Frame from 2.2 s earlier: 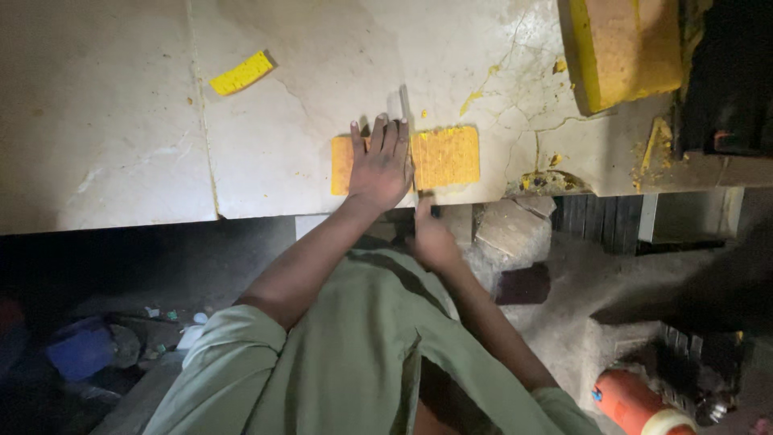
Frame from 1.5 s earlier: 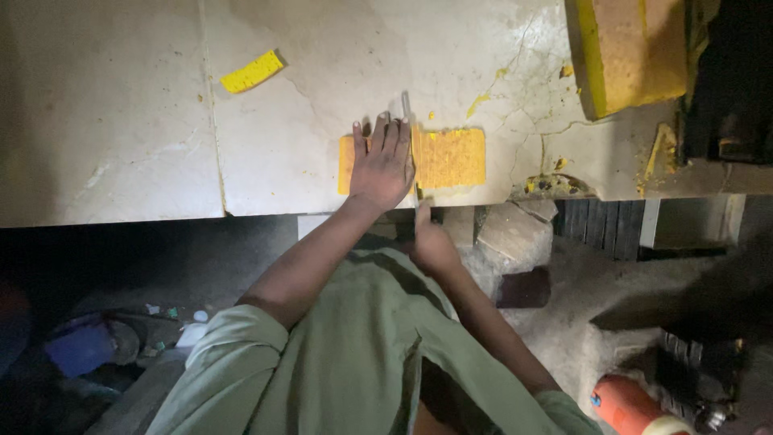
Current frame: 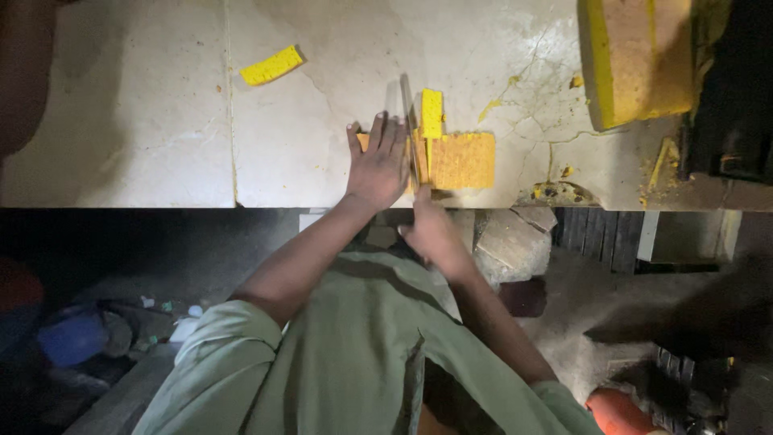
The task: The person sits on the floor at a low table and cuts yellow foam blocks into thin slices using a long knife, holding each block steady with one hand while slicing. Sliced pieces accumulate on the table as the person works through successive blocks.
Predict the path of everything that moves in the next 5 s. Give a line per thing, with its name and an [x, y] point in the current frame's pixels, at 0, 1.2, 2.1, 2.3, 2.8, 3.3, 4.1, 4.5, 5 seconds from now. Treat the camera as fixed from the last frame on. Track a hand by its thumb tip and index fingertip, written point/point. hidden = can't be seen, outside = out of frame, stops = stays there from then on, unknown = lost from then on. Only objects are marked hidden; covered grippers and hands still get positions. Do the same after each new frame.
long knife: [414, 151] [410, 215] [399, 171] [393, 131] [393, 182] [400, 218] [390, 204] [373, 130] [380, 169]
left hand: [406, 161]/[400, 121] [398, 162]/[392, 122] [391, 163]/[386, 122] [388, 158]/[383, 121] [386, 164]/[380, 122] [381, 162]/[377, 120] [377, 161]/[371, 119] [369, 157]/[366, 115] [368, 159]/[366, 116]
right hand: [404, 227]/[423, 194] [405, 287]/[422, 249] [391, 247]/[413, 207] [384, 209]/[399, 164] [385, 252]/[409, 216] [387, 293]/[412, 266] [381, 277]/[397, 248] [362, 210]/[384, 172] [374, 235]/[388, 206]

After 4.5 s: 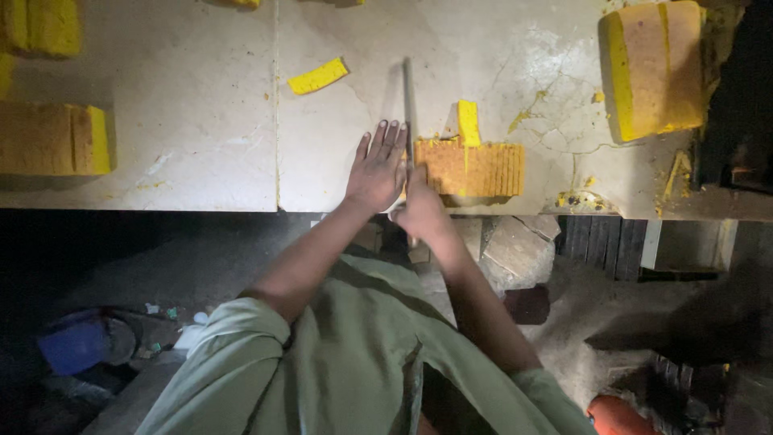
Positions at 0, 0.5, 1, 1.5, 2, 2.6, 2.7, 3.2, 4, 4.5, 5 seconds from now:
long knife: [409, 139] [409, 177] [407, 143] [402, 185] [396, 162] [542, 174] [552, 159] [547, 125] [409, 22] [383, 12] [545, 192]
yellow block with orange-brown top: [457, 168] [457, 169] [458, 169] [459, 170] [457, 169] [447, 168] [447, 168] [452, 170] [340, 76] [274, 15] [274, 15]
rectangular yellow slice: [469, 123] [469, 123] [469, 123] [469, 123] [469, 123] [469, 123] [469, 123] [471, 147] [323, 50] outside outside
curved yellow slice: [318, 76] [318, 76] [318, 76] [318, 76] [318, 76] [318, 76] [318, 76] [318, 76] [237, 47] [173, 17] [173, 17]
thin yellow end slice: hidden hidden hidden [397, 159] [388, 165] [390, 4] outside hidden hidden hidden hidden
left hand: [403, 164]/[402, 125] [402, 166]/[402, 125] [396, 162]/[390, 126] [393, 167]/[395, 130] [385, 160]/[377, 133] [409, 58]/[378, 15] [452, 85]/[424, 43] [457, 171]/[468, 125] [312, 103]/[297, 49] [261, 81]/[226, 25] [460, 203]/[442, 165]
right hand: [396, 216]/[419, 179] [402, 241]/[416, 213] [395, 219]/[420, 182] [392, 255]/[411, 228] [385, 234]/[405, 211] [505, 233]/[519, 221] [520, 221]/[536, 201] [535, 193]/[543, 182] [409, 103]/[417, 94] [389, 95]/[387, 67] [530, 248]/[539, 244]

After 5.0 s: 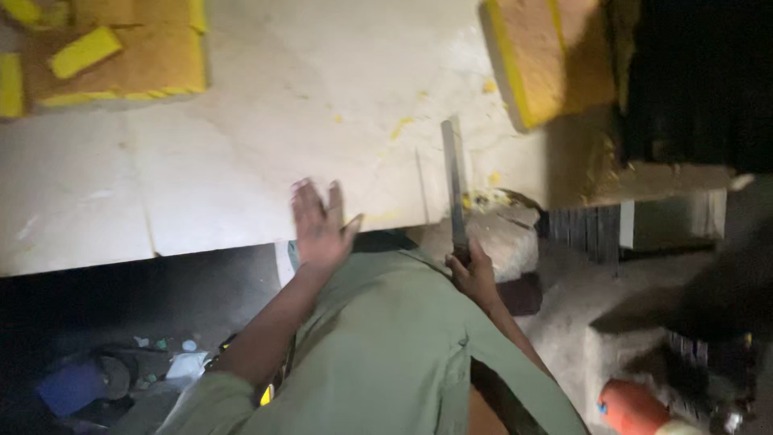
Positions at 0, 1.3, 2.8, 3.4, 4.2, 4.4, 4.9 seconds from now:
long knife: [457, 193] [586, 77] [391, 155] [410, 174] [386, 149] [391, 197] [384, 153]
yellow block with orange-brown top: [529, 58] [528, 60] [317, 193] stops
yellow end slice with dark mark: hidden hidden hidden [392, 173] [387, 53] stops
left hand: [360, 219]/[332, 183] [515, 29]/outside [388, 188]/[377, 148] [387, 194]/[383, 158] [376, 180]/[368, 143] stops
right hand: [448, 254]/[458, 249] [547, 128]/[557, 123] [396, 235]/[405, 212] [402, 241]/[415, 223] [388, 214]/[393, 194] [399, 261]/[406, 229] [386, 224]/[397, 200]

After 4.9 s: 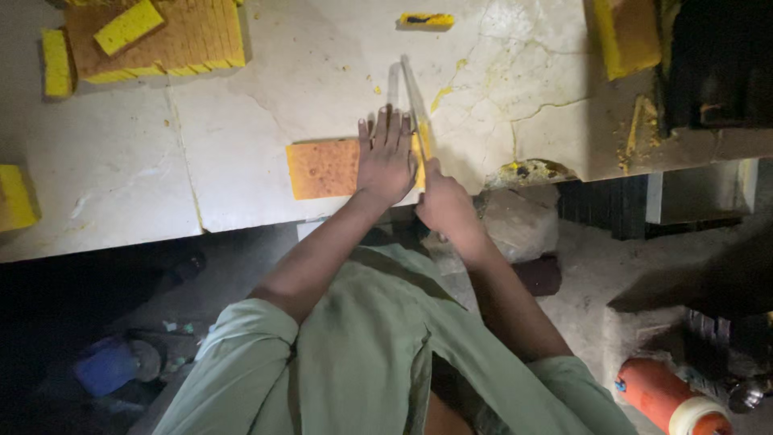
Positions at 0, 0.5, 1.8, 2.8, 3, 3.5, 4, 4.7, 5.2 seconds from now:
long knife: [420, 127] [421, 183] [420, 208] [398, 131] [399, 176] [388, 125] [397, 163] [387, 153] [393, 198]
left hand: [414, 155]/[405, 115] [414, 159]/[403, 121] [403, 162]/[390, 123] [392, 157]/[379, 119] [390, 162]/[379, 122] [386, 158]/[374, 118] [385, 160]/[372, 122] [380, 158]/[367, 122] [375, 163]/[362, 124]
right hand: [423, 199]/[432, 174] [430, 245]/[434, 220] [418, 269]/[429, 232] [397, 205]/[410, 171] [402, 261]/[417, 210] [385, 204]/[402, 167] [407, 231]/[420, 206] [388, 215]/[404, 209] [392, 273]/[400, 233]

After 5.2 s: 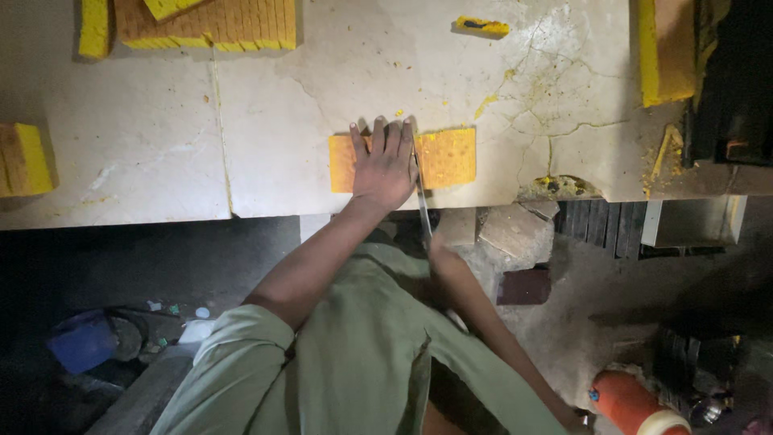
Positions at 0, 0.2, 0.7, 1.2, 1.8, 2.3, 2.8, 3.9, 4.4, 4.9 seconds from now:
long knife: [423, 199] [416, 143] [415, 193] [414, 190] [401, 142] [401, 137] [397, 177] [383, 129] [387, 147] [387, 196]
left hand: [412, 163]/[404, 122] [410, 158]/[402, 118] [407, 163]/[399, 123] [401, 164]/[394, 122] [394, 163]/[387, 122] [393, 158]/[384, 117] [392, 163]/[382, 121] [380, 160]/[372, 118] [378, 161]/[369, 120] [376, 163]/[366, 120]
right hand: [415, 274]/[426, 236] [408, 226]/[428, 184] [412, 267]/[432, 242] [412, 272]/[422, 234] [395, 231]/[418, 187] [390, 215]/[407, 177] [401, 243]/[418, 223] [381, 220]/[404, 181] [381, 226]/[401, 186] [381, 260]/[397, 251]

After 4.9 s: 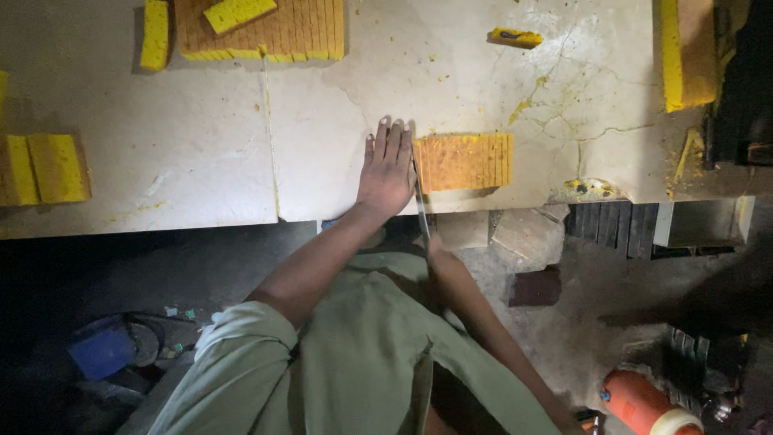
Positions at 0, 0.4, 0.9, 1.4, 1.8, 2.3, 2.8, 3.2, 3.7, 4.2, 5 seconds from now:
long knife: [420, 199] [412, 143] [410, 152] [412, 206] [396, 129] [398, 150] [404, 214] [395, 135] [385, 152] [383, 169] [540, 129]
yellow block with orange-brown top: [442, 163] [444, 161] [443, 161] [445, 163] [444, 160] [444, 162] [445, 163] [443, 161] [446, 162] [446, 163] [458, 165]
thin yellow end slice: hidden hidden hidden hidden hidden hidden hidden hidden [379, 152] [374, 153] [470, 15]
left hand: [413, 168]/[404, 127] [405, 163]/[399, 125] [401, 166]/[394, 125] [398, 168]/[394, 127] [392, 165]/[387, 123] [388, 166]/[384, 125] [387, 168]/[382, 126] [377, 161]/[368, 125] [376, 166]/[371, 127] [373, 165]/[362, 129] [423, 118]/[424, 82]
right hand: [416, 261]/[430, 253] [408, 228]/[432, 182] [406, 231]/[425, 187] [407, 285]/[424, 246] [391, 212]/[410, 172] [395, 229]/[407, 193] [399, 291]/[412, 248] [387, 218]/[405, 192] [380, 240]/[405, 200] [374, 253]/[397, 221] [522, 194]/[534, 184]

